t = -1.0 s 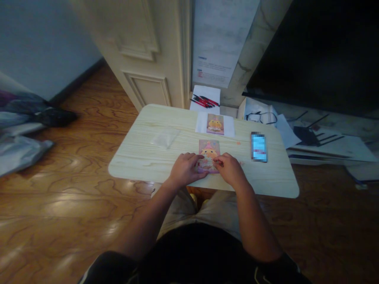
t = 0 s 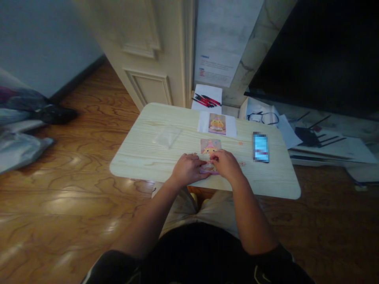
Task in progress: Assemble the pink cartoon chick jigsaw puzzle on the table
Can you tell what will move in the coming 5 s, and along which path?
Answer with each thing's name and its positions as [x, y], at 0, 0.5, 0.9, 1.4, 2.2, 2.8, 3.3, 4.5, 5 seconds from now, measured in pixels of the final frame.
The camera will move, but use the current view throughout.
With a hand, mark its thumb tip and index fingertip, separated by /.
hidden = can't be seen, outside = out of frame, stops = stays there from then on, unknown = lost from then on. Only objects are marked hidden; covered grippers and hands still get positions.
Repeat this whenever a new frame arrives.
small pink-orange puzzle piece: [211, 161] [219, 160] [219, 160] [219, 160] [215, 168] [215, 168] [216, 166] hidden hidden
left hand: [209, 174]/[205, 168] [210, 174]/[207, 164] [208, 170]/[206, 161] [208, 171]/[207, 161] [210, 172]/[206, 159] [210, 172]/[206, 159] [211, 171]/[206, 157] [213, 175]/[217, 162] [208, 169]/[213, 161]
right hand: [214, 160]/[210, 160] [222, 161]/[219, 159] [221, 161]/[219, 159] [221, 161]/[219, 159] [217, 170]/[216, 169] [218, 170]/[216, 170] [219, 169]/[217, 168] [225, 166]/[216, 160] [223, 165]/[217, 160]

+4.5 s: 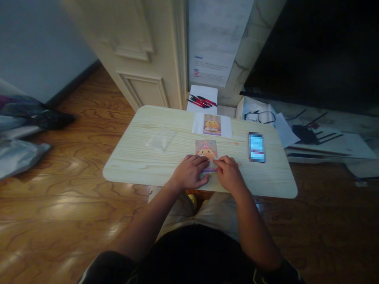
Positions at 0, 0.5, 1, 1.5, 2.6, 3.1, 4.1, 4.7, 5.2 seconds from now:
left hand: [209, 177]/[212, 164] [203, 171]/[208, 162] [203, 166]/[205, 162] [205, 170]/[209, 162] [205, 168]/[209, 160] [200, 170]/[201, 153] [205, 169]/[205, 154] [209, 183]/[210, 178] [203, 175]/[207, 167]
right hand: [220, 167]/[212, 161] [219, 166]/[213, 162] [215, 165]/[205, 160] [215, 164]/[206, 158] [218, 162]/[210, 157] [216, 171]/[215, 165] [246, 171]/[241, 165] [238, 144]/[234, 142] [235, 149]/[233, 146]

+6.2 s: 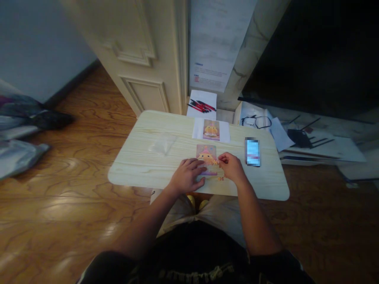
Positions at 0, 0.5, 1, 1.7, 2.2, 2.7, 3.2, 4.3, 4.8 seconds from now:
small orange puzzle piece: [218, 161] [212, 162] [211, 161] [201, 156] [199, 158] [199, 158] [199, 159] [214, 162] [214, 162]
left hand: [204, 179]/[207, 170] [203, 178]/[206, 173] [197, 168]/[197, 160] [198, 168]/[200, 161] [199, 168]/[200, 162] [198, 168]/[200, 163] [199, 168]/[199, 164] [204, 174]/[204, 159] [202, 176]/[203, 164]
right hand: [219, 162]/[218, 160] [215, 165]/[211, 160] [214, 163]/[211, 159] [204, 158]/[201, 156] [203, 157]/[197, 158] [204, 158]/[198, 158] [202, 158]/[197, 158] [217, 164]/[212, 163] [219, 164]/[214, 163]

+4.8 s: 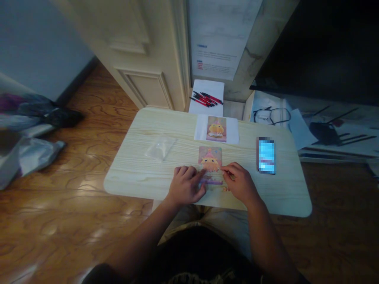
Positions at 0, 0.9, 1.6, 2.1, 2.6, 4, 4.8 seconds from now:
left hand: [205, 185]/[206, 171] [205, 183]/[206, 174] [205, 182]/[206, 173] [204, 182]/[206, 173] [204, 182]/[206, 174] [205, 171]/[201, 166] [207, 167]/[203, 165]
right hand: [225, 172]/[219, 170] [220, 172]/[211, 165] [218, 170]/[211, 166] [217, 169]/[212, 167] [217, 169]/[212, 167] [215, 167]/[212, 164] [211, 164]/[213, 163]

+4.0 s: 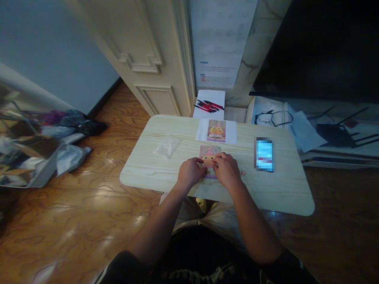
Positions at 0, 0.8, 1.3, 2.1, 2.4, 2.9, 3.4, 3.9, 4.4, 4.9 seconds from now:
right hand: [214, 164]/[212, 162] [210, 162]/[213, 160] [211, 160]/[212, 160] [209, 159]/[204, 159] [208, 160]/[206, 161] [209, 158]/[204, 157] [207, 161]/[203, 161] [208, 160]/[206, 162] [219, 165]/[215, 163] [219, 169]/[215, 168]

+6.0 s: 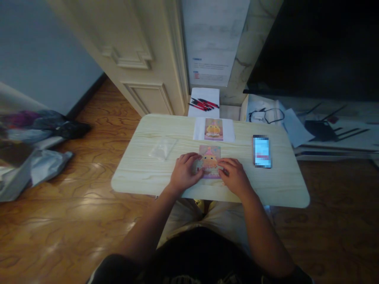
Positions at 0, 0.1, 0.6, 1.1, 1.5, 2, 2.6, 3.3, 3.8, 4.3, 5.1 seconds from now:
small pink patterned puzzle piece: hidden hidden hidden hidden [232, 170] [237, 169] [221, 168] [201, 159] [213, 155] [223, 165] [220, 169]
left hand: [204, 169]/[202, 157] [206, 172]/[202, 157] [204, 170]/[199, 156] [188, 166]/[190, 165] [190, 163]/[195, 161] [209, 175]/[208, 161] [199, 170]/[197, 159] [197, 170]/[196, 162] [196, 169]/[197, 162] [201, 175]/[203, 162] [201, 176]/[203, 163]
right hand: [220, 169]/[216, 165] [221, 171]/[218, 164] [224, 174]/[223, 168] [225, 172]/[222, 167] [235, 172]/[230, 167] [239, 172]/[235, 167] [225, 170]/[221, 169] [205, 159]/[202, 159] [220, 158]/[211, 153] [223, 166]/[223, 166] [222, 169]/[220, 169]

